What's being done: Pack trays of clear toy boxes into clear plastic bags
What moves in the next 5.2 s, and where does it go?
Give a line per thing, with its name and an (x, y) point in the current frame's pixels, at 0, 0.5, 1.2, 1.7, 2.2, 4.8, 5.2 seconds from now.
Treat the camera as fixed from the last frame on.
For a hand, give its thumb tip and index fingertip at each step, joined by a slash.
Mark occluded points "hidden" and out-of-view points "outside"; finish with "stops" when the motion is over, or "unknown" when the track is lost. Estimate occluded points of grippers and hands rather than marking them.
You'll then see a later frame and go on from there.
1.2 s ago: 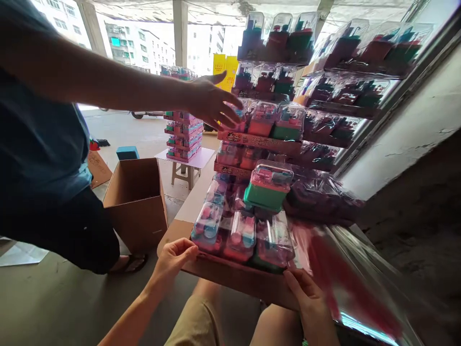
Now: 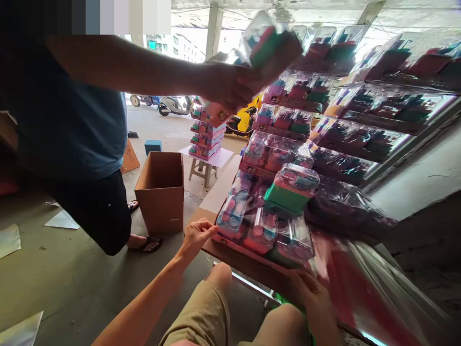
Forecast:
left hand: (220, 227)/(215, 237) (233, 168)/(230, 178) (221, 232)/(218, 237) (221, 233)/(217, 235) (214, 218)/(211, 222) (279, 231)/(295, 232) (280, 234)/(284, 238)

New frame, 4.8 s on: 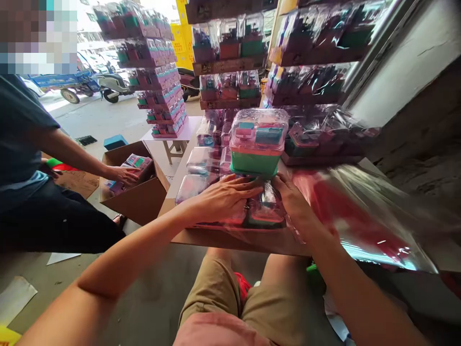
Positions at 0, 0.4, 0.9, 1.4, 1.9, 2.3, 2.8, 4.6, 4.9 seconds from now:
left hand: (246, 199)/(266, 192) (249, 201)/(257, 202) (249, 202)/(270, 192) (251, 205)/(270, 189) (251, 203)/(271, 192) (174, 213)/(171, 206) (184, 220)/(180, 217) (223, 197)/(230, 183) (226, 203)/(237, 190)

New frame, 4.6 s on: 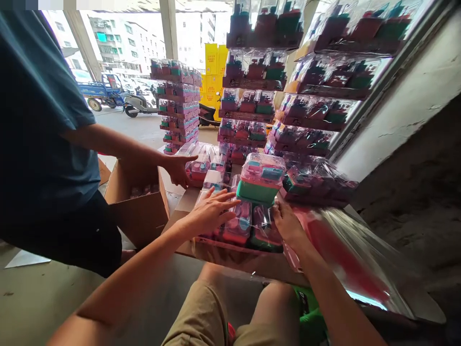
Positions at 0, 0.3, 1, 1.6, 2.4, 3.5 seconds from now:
clear toy box with green base: (261, 179) (261, 179) (261, 179) (261, 179) (261, 179) (262, 169)
left hand: (234, 214)/(241, 203) (236, 219)/(245, 210) (235, 219)/(244, 209) (235, 203)/(237, 193) (236, 212)/(240, 204) (238, 216)/(244, 205)

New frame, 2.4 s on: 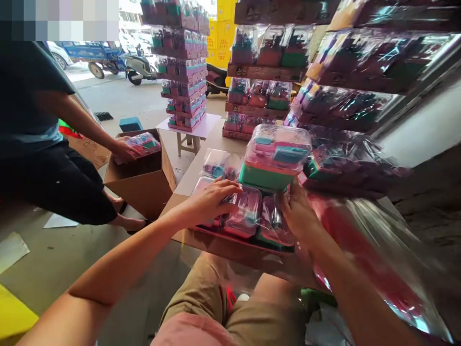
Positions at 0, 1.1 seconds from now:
clear toy box with green base: (274, 157) (282, 152)
right hand: (279, 191)/(285, 174) (285, 156)/(313, 116)

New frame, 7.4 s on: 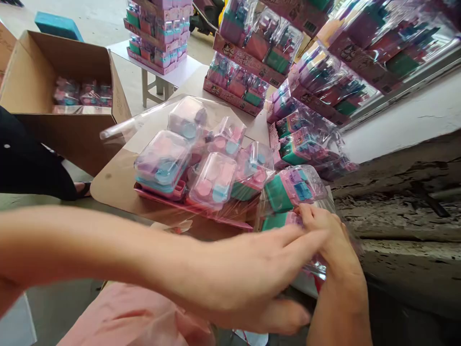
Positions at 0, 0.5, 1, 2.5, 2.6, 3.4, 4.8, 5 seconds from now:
clear toy box with green base: (292, 235) (301, 241) (303, 241) (303, 243) (303, 244) (304, 244) (300, 241) (308, 244)
clear plastic bag: (198, 168) (197, 164) (192, 169) (191, 165) (192, 165) (169, 195) (165, 220) (159, 234)
left hand: (303, 301)/(338, 231) (296, 279)/(291, 209) (301, 279)/(289, 209) (308, 276)/(298, 213) (307, 276)/(295, 212) (299, 279)/(294, 212) (297, 271)/(295, 217) (296, 271)/(294, 216)
right hand: (302, 206)/(293, 216) (305, 209)/(295, 216) (309, 207)/(296, 214) (306, 208)/(301, 215) (307, 208)/(301, 216) (317, 207)/(303, 219) (318, 203)/(318, 204) (345, 208)/(333, 211)

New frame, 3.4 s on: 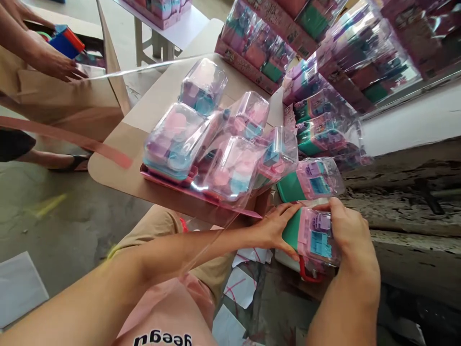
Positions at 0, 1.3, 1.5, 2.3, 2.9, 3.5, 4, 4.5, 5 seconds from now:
clear toy box with green base: (311, 235) (307, 232) (315, 236) (305, 230) (310, 232) (312, 233) (333, 245) (311, 231) (295, 221)
clear plastic bag: (173, 178) (169, 204) (163, 217) (166, 203) (165, 202) (165, 211) (172, 211) (167, 193) (196, 197)
left hand: (303, 268)/(305, 204) (300, 259)/(304, 209) (300, 259)/(304, 208) (300, 259)/(303, 207) (297, 257)/(301, 201) (282, 253)/(297, 213) (298, 268)/(318, 224) (233, 185)/(245, 149) (182, 145)/(159, 79)
right hand: (331, 202)/(312, 211) (335, 198)/(331, 198) (363, 205)/(345, 205) (339, 196)/(339, 190) (381, 206)/(384, 200) (314, 241)/(344, 229) (357, 259)/(366, 246) (333, 243)/(347, 225) (316, 226)/(328, 204)

